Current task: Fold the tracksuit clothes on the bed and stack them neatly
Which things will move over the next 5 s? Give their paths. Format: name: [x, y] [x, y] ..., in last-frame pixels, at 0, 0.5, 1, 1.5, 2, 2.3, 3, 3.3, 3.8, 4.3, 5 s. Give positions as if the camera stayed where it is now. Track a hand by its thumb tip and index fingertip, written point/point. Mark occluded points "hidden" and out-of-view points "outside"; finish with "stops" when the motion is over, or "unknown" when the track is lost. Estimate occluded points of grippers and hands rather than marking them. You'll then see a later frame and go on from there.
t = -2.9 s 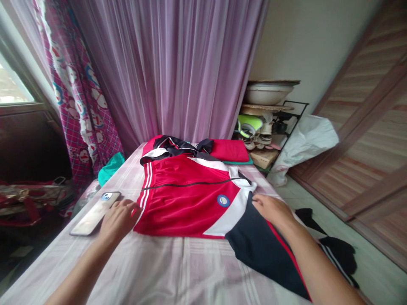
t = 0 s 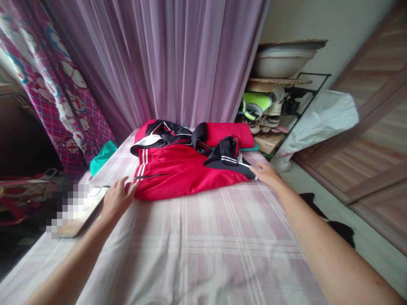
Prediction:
red, navy and white zip jacket with badge: [188, 174] [188, 174] [199, 197] [196, 197] [199, 199] [192, 204] [199, 199] [197, 198] [200, 198] [193, 197] [194, 199]
left hand: [137, 184]/[131, 179] [129, 186]/[128, 189] [129, 205]/[125, 197] [130, 203]/[126, 209] [172, 190]/[173, 181] [180, 176]/[178, 173] [170, 176]/[174, 177] [153, 139]/[159, 134] [129, 211]/[139, 206] [164, 204]/[162, 190] [157, 202]/[158, 192]
right hand: [249, 165]/[253, 165] [262, 174]/[261, 178] [285, 211]/[277, 200] [254, 181]/[251, 183] [231, 139]/[230, 143] [199, 171]/[197, 172] [261, 192]/[254, 187] [267, 195]/[260, 190] [271, 211]/[259, 207] [205, 197]/[202, 183] [227, 187]/[225, 186]

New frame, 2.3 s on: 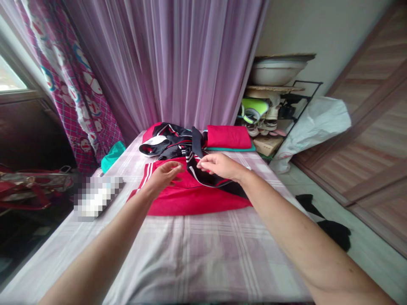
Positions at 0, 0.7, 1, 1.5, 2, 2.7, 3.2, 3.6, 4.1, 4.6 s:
left hand: [184, 166]/[182, 166] [175, 170]/[178, 171] [162, 135]/[167, 132] [140, 197]/[147, 195] [169, 193]/[167, 182] [163, 193]/[163, 184] [159, 182]/[160, 180] [158, 166]/[159, 164] [147, 182]/[156, 184] [197, 181]/[206, 178]
right hand: [200, 162]/[199, 164] [256, 186]/[249, 181] [260, 188]/[254, 183] [263, 202]/[253, 199] [205, 187]/[203, 176] [225, 181]/[223, 181] [201, 151]/[201, 151] [218, 135]/[218, 137] [219, 180]/[217, 179] [227, 190]/[215, 182]

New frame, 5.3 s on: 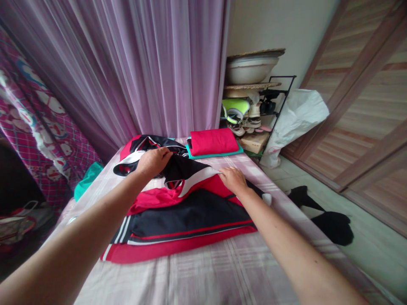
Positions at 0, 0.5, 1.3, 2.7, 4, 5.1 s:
red, navy and white zip jacket with badge: [188, 212] [192, 217] [187, 212] [191, 220] [188, 219] [187, 211]
left hand: [171, 153]/[167, 155] [187, 217]/[187, 218] [153, 171]/[152, 166] [127, 209]/[138, 201] unknown
right hand: [220, 175]/[217, 174] [224, 175]/[217, 171] [224, 168]/[221, 163] unknown

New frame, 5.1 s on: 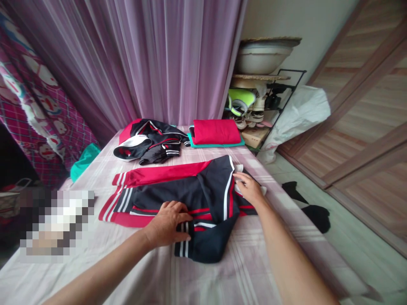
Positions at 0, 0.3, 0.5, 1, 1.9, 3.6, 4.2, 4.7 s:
red, navy and white zip jacket with badge: [188, 195] [188, 196] [188, 197] [184, 192] [186, 196] [191, 194] [199, 193] [212, 191]
left hand: [190, 240]/[194, 222] [186, 232]/[186, 227] [161, 210]/[161, 207] [132, 176]/[129, 173] [155, 184]/[152, 173] [132, 187]/[123, 191] [158, 171]/[154, 168] unknown
right hand: [237, 180]/[231, 175] [238, 181]/[233, 168] [237, 182]/[235, 167] [235, 180]/[230, 170] [184, 169]/[184, 160] [219, 193]/[216, 187] [238, 186]/[233, 179] [233, 187]/[228, 181]

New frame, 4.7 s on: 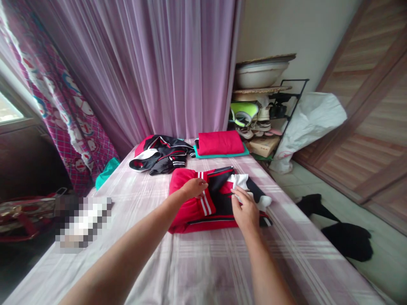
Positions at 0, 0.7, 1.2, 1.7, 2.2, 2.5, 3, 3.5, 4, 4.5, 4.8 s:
red, navy and white zip jacket with badge: [213, 200] [205, 200] [189, 207] [190, 207] [188, 209] [190, 204] [190, 208] [200, 204] [199, 198] [199, 200] [200, 201]
right hand: [233, 195]/[229, 190] [246, 198]/[244, 186] [221, 187]/[220, 179] [208, 225]/[206, 213] [191, 274]/[186, 232] [196, 247]/[189, 228] [220, 201]/[219, 195] [217, 206]/[224, 192] [221, 193]/[226, 181] [206, 190]/[206, 179] [221, 196]/[223, 188]

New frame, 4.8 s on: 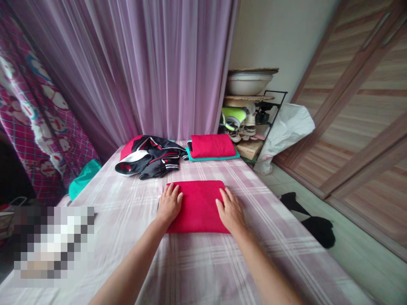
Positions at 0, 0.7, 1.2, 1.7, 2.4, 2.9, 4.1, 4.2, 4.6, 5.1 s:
red, navy and white zip jacket with badge: [196, 206] [195, 186] [208, 141] stops
red and navy tracksuit top with white panel: [149, 157] [149, 157] [149, 157] [149, 157] [151, 157] [149, 161] [161, 181] [160, 182] [157, 183] [173, 173]
left hand: [180, 195]/[178, 187] [173, 181]/[174, 169] [178, 150]/[174, 141] [162, 179]/[165, 176] [152, 180]/[151, 177] [128, 178]/[121, 171] [179, 235]/[182, 237] [180, 236]/[180, 244] [181, 234]/[171, 251] [163, 224]/[175, 229]
right hand: [218, 200]/[219, 191] [215, 178]/[217, 171] [225, 143]/[229, 136] [212, 178]/[211, 175] [212, 180]/[210, 177] [209, 184]/[209, 180] [195, 199]/[199, 188] [191, 202]/[194, 194] [185, 193]/[189, 185] [202, 154]/[199, 153]

